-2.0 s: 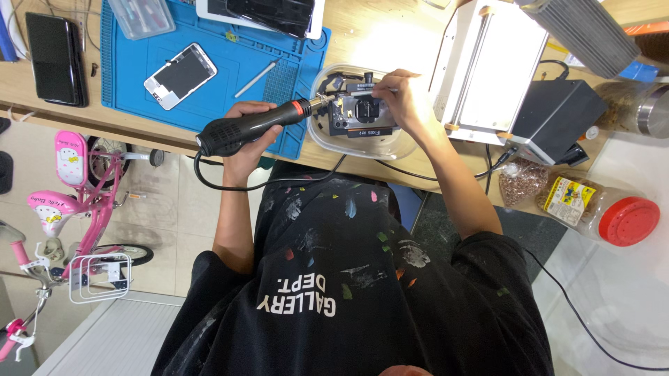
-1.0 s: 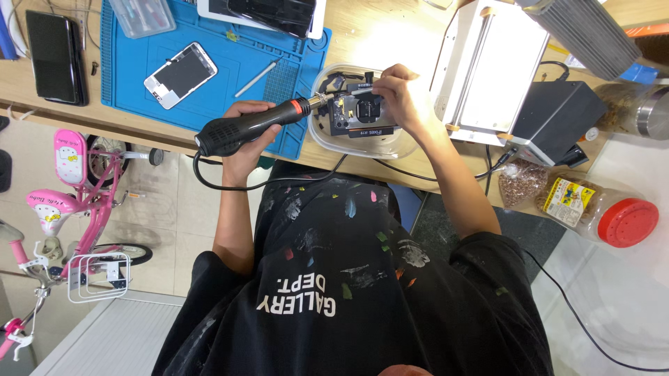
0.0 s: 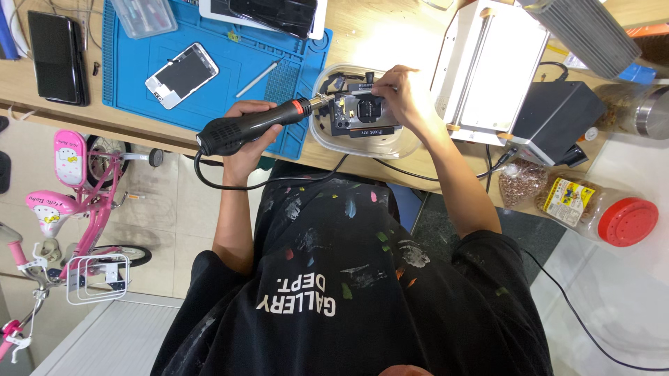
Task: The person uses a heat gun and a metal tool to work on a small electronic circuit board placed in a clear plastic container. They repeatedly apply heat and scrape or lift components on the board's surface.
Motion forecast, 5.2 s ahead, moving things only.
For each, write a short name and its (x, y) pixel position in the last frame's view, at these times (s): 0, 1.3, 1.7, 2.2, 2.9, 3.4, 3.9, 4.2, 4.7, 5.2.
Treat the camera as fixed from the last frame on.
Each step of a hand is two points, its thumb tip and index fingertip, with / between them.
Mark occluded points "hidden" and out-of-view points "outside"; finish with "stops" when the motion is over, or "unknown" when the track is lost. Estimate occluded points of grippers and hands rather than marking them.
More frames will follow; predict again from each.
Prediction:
thin silver scraping tool: (366, 89) (366, 94) (364, 97) (366, 96) (365, 96) (362, 94) (360, 101) (361, 102) (358, 110) (355, 112)
right hand: (376, 90)/(376, 87) (375, 96)/(376, 91) (374, 100)/(377, 95) (376, 98)/(378, 94) (376, 98)/(375, 93) (372, 98)/(373, 93) (370, 103)/(373, 102) (372, 111)/(374, 105) (367, 121)/(368, 115) (362, 119)/(365, 117)

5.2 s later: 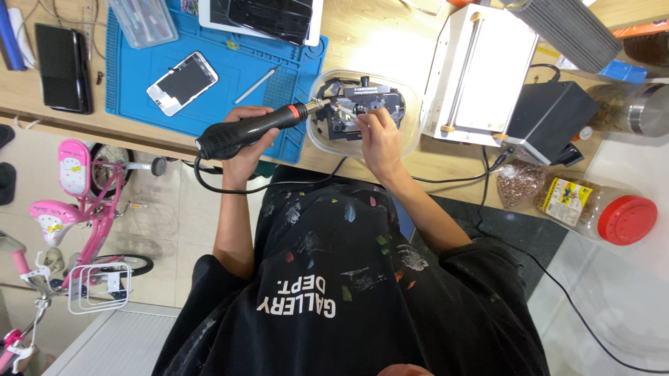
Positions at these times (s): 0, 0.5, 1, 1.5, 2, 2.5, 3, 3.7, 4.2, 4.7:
thin silver scraping tool: (351, 115) (358, 106) (359, 96) (359, 97) (358, 95) (356, 95) (355, 107) (360, 99) (359, 106) (357, 106)
right hand: (358, 122)/(361, 119) (368, 114)/(371, 111) (371, 99)/(372, 93) (366, 98)/(371, 95) (365, 95)/(370, 94) (365, 96)/(368, 94) (371, 121)/(367, 108) (377, 107)/(367, 95) (370, 110)/(370, 106) (367, 111)/(366, 106)

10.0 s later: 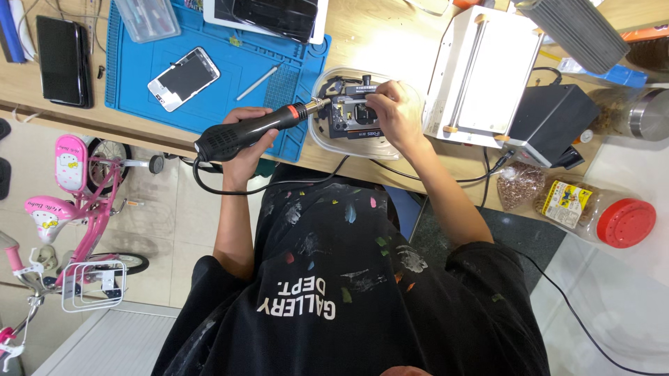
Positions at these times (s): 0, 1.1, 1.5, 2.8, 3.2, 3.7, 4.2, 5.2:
thin silver scraping tool: (359, 101) (352, 89) (350, 84) (357, 97) (351, 98) (349, 94) stops
right hand: (369, 104)/(370, 101) (365, 86)/(359, 80) (361, 80)/(355, 77) (369, 101)/(365, 93) (365, 100)/(359, 93) (362, 92)/(357, 87) (359, 94)/(355, 87) (355, 91)/(354, 86)

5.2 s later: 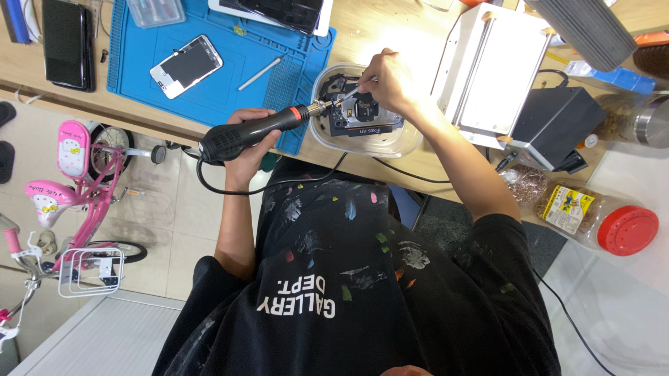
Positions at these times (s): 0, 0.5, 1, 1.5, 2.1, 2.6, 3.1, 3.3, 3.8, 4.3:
right hand: (362, 90)/(361, 85) (367, 95)/(364, 90) (367, 93)/(366, 86) (366, 90)/(362, 85) (364, 92)/(363, 89) (364, 93)/(361, 92) (363, 95)/(361, 91) (362, 94)/(363, 92) (365, 98)/(366, 93) (366, 117)/(358, 109)

